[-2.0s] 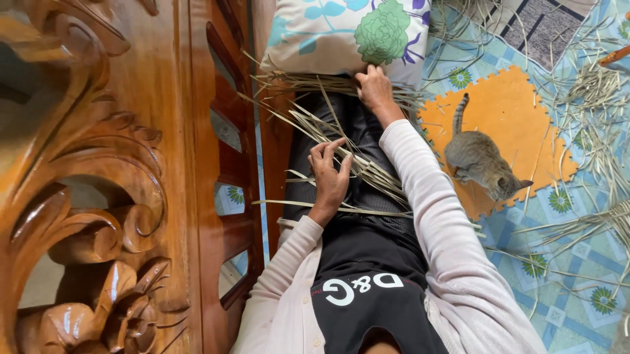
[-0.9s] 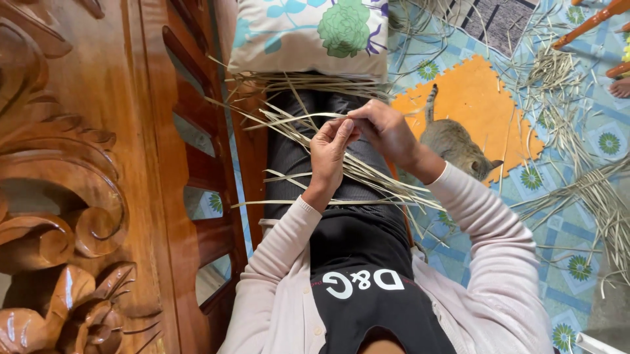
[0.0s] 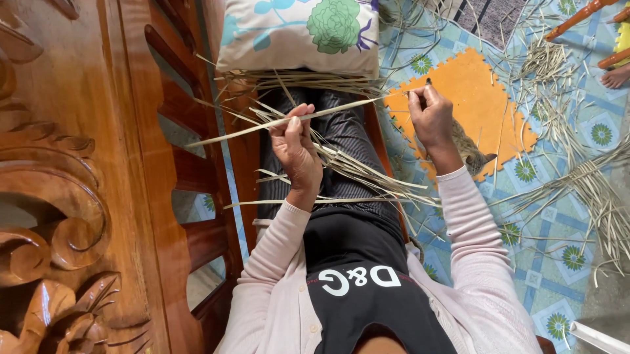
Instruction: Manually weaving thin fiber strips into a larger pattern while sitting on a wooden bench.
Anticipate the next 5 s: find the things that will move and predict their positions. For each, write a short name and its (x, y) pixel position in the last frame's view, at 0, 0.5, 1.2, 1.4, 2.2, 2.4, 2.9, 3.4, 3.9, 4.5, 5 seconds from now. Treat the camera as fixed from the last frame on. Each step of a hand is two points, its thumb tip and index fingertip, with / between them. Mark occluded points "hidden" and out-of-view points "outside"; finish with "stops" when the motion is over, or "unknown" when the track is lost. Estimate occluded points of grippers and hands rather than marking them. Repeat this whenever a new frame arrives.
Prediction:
partly woven bundle of fiber strips: (340, 162) (340, 162) (340, 162) (340, 162) (340, 162) (340, 162) (318, 161) (314, 159) (319, 157) (322, 161) (321, 154)
thin pale fiber strip: (295, 119) (353, 141) (343, 144) (354, 146) (327, 159) (333, 156) (335, 157) (336, 156) (341, 153) (352, 143) (355, 134)
left hand: (296, 117)/(293, 118) (352, 142)/(354, 143) (330, 154)/(330, 157) (348, 150)/(349, 147) (251, 159)/(247, 147) (313, 164)/(310, 158) (333, 163)/(329, 165) (334, 158)/(331, 158) (337, 162)/(336, 159) (335, 159)/(337, 163) (335, 161)/(333, 159)
right hand: (413, 95)/(411, 95) (366, 131)/(355, 129) (455, 72)/(447, 74) (353, 150)/(352, 145) (344, 151)/(344, 149) (341, 154)/(338, 153) (337, 157)/(335, 154) (336, 158)/(336, 154) (340, 155)/(342, 153) (366, 118)/(370, 120) (336, 155)/(335, 151)

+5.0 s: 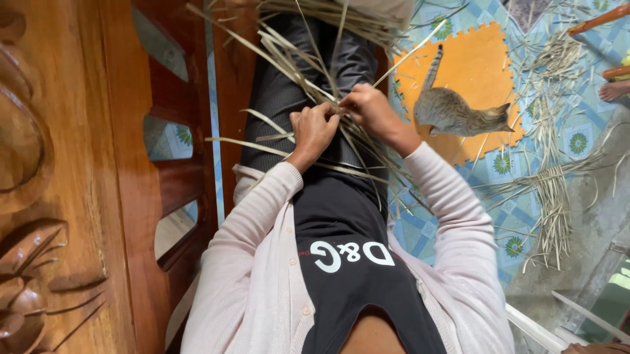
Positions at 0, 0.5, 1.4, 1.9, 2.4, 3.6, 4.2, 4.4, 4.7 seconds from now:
partly woven bundle of fiber strips: (340, 108) (355, 111) (342, 110) (343, 108) (340, 108) (341, 112) (348, 113) (348, 113) (345, 109)
thin pale fiber strip: (368, 90) (360, 92) (355, 99) (364, 92) (365, 85) (362, 92) (372, 90) (370, 89) (372, 80)
right hand: (341, 110)/(341, 106) (340, 107)/(341, 103) (344, 120)/(340, 118) (350, 112)/(348, 104) (345, 100)/(344, 100) (349, 122)/(356, 121) (351, 125)/(353, 127) (355, 112)/(352, 108) (345, 96)/(349, 98)

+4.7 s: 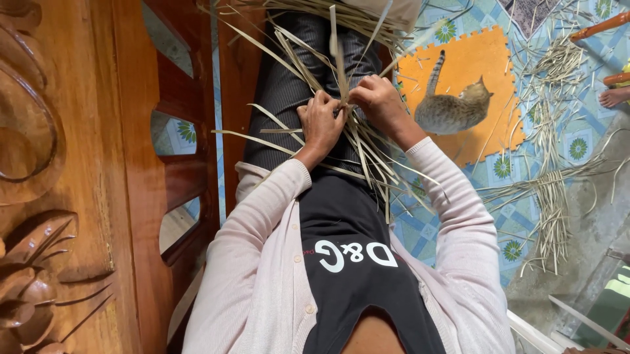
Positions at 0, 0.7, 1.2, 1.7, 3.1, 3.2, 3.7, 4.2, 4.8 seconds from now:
left hand: (348, 108)/(341, 111) (349, 107)/(341, 110) (353, 106)/(341, 109) (352, 103)/(340, 110) (329, 111)/(330, 114) (328, 109)/(330, 111) (333, 114)/(331, 114) stops
right hand: (348, 96)/(351, 98) (352, 119)/(354, 121) (380, 158)/(380, 167) (360, 158)/(365, 161) (341, 130)/(342, 118) (341, 131)/(342, 118) (343, 128)/(341, 114) (342, 117)/(341, 119) (337, 115)/(338, 121)

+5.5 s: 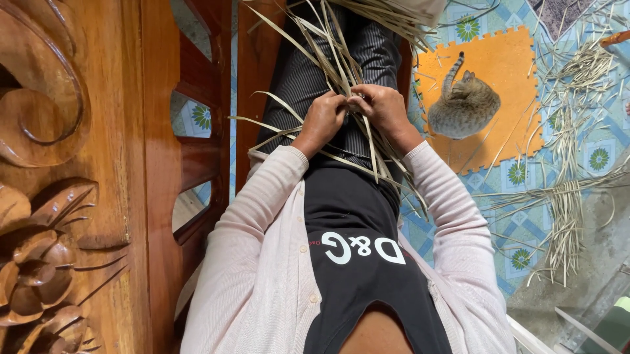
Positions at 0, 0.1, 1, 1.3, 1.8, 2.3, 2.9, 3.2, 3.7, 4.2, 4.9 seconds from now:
right hand: (352, 96)/(352, 91) (349, 99)/(351, 94) (361, 110)/(361, 104) (359, 106)/(361, 103) (358, 106)/(362, 103) (361, 100)/(358, 96) (357, 94)/(370, 78) (363, 118)/(362, 114) (360, 107)/(357, 104) (359, 107)/(354, 101) (349, 106)/(347, 112)

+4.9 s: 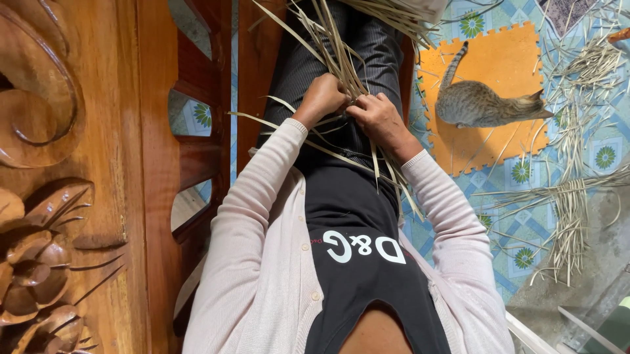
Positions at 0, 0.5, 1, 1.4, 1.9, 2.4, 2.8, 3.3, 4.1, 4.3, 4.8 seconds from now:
partly woven bundle of fiber strips: (354, 98) (356, 100) (363, 102) (361, 103) (364, 107) (362, 106) (361, 108) (356, 106) (361, 108) stops
left hand: (349, 95)/(344, 100) (350, 105)/(350, 105) (350, 104)/(348, 106) (349, 108)/(347, 108) (362, 90)/(350, 88) (370, 81)/(356, 98) (368, 83)/(349, 90) (360, 71)/(330, 50) (366, 102)/(362, 99) (361, 109)/(349, 107) (323, 79)/(321, 73)
right hand: (352, 107)/(350, 113) (358, 113)/(357, 112) (393, 136)/(394, 140) (375, 126)/(382, 116) (354, 129)/(376, 91) (358, 121)/(369, 96) (357, 120)/(367, 98) (360, 120)/(368, 100) (358, 115)/(367, 98) (357, 119)/(367, 99) (348, 139)/(373, 89)

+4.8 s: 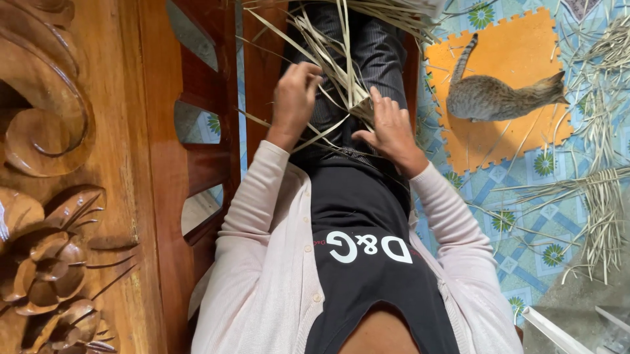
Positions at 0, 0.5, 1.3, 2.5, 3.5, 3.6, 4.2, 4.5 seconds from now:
thin pale fiber strip: (320, 146) (321, 146) (338, 139) (334, 160) stops
left hand: (322, 79)/(319, 73) (335, 130)/(322, 127) (340, 142)/(341, 142) (348, 126)/(333, 121) (327, 68)/(303, 51) (329, 71)/(307, 68) (353, 113)/(350, 121) (373, 105)/(357, 109)
right hand: (351, 137)/(373, 86) (355, 151)/(355, 146) (397, 144)/(397, 144) (394, 153)/(402, 152) (372, 135)/(368, 122) (382, 145)/(379, 130) (362, 127)/(375, 93) (366, 125)/(368, 98)

